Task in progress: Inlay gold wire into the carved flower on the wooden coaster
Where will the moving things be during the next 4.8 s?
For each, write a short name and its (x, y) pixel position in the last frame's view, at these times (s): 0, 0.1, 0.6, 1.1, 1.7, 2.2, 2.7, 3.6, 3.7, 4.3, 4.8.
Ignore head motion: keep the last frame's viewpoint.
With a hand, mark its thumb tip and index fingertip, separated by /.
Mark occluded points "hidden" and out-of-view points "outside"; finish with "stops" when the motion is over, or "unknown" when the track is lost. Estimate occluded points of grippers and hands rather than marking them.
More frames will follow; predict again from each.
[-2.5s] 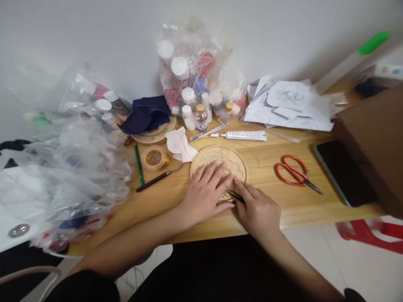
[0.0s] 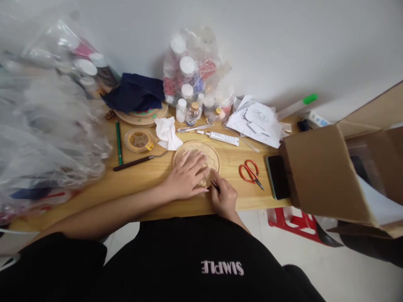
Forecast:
black tweezers: (215, 185) (214, 186) (212, 186) (210, 187) (210, 187) (216, 187) (212, 186) (208, 185) (214, 181) (234, 175) (234, 172)
right hand: (214, 186)/(211, 170) (213, 186)/(210, 171) (211, 184)/(209, 170) (211, 184)/(208, 172) (209, 184)/(207, 172) (214, 182)/(211, 170) (210, 183)/(209, 171) (211, 187)/(208, 171) (214, 185)/(210, 170) (227, 174)/(218, 170) (225, 174)/(218, 172)

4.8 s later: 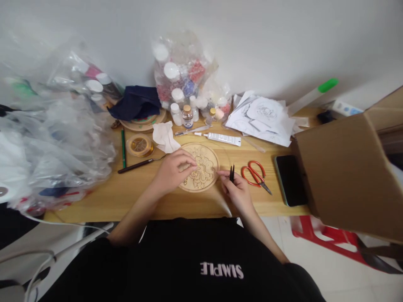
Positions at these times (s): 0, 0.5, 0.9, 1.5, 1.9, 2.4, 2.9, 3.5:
black tweezers: (232, 174) (228, 181) (221, 181) (222, 180) (223, 181) (231, 155) (215, 135) (253, 115)
thin gold wire piece: (216, 169) (211, 168) (212, 169) (213, 168) (214, 169) (213, 140) (193, 118) (214, 107)
left hand: (197, 166)/(196, 168) (200, 166)/(200, 171) (203, 176)/(204, 167) (203, 180)/(206, 167) (206, 183)/(206, 172) (213, 149)/(215, 141) (194, 117)/(172, 138) (196, 97)/(201, 111)
right hand: (221, 176)/(216, 173) (219, 179)/(214, 171) (219, 182)/(214, 170) (220, 181)/(215, 169) (220, 180)/(215, 168) (223, 158)/(218, 142) (203, 139)/(190, 128) (235, 117)/(222, 105)

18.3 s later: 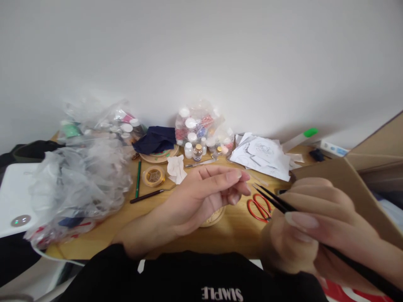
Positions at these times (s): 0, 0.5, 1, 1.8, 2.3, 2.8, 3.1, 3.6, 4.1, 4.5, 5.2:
black tweezers: hidden hidden (363, 274) (342, 269) (335, 268) (336, 269) (334, 264) (333, 260) (333, 258) stops
thin gold wire piece: (253, 180) (257, 193) (267, 208) (262, 202) (260, 203) (262, 204) (262, 204) (261, 203) (262, 201) stops
left hand: (245, 171)/(248, 181) (242, 178)/(249, 185) (257, 194)/(269, 206) (258, 196)/(266, 203) (256, 198)/(263, 203) (254, 198)/(262, 205) (256, 197)/(264, 206) (256, 197)/(264, 203) stops

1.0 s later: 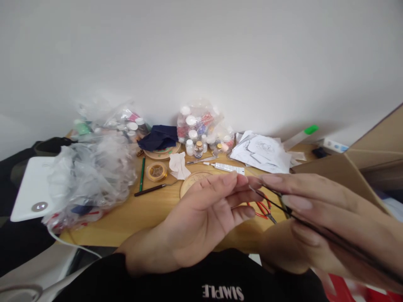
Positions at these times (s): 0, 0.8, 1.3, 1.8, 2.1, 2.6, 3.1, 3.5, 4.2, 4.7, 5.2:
black tweezers: (321, 231) (308, 232) (301, 229) (302, 230) (303, 228) (302, 225) (302, 223) (302, 223) (303, 221) (297, 221) (299, 225)
right hand: (274, 228)/(280, 207) (294, 239)/(278, 209) (295, 243)/(273, 208) (312, 250)/(276, 210) (314, 248)/(274, 207) (326, 251)/(279, 209) (302, 244)/(275, 205) (295, 232)/(274, 203) (297, 239)/(276, 205) (278, 230)/(269, 205) (275, 234)/(265, 208)

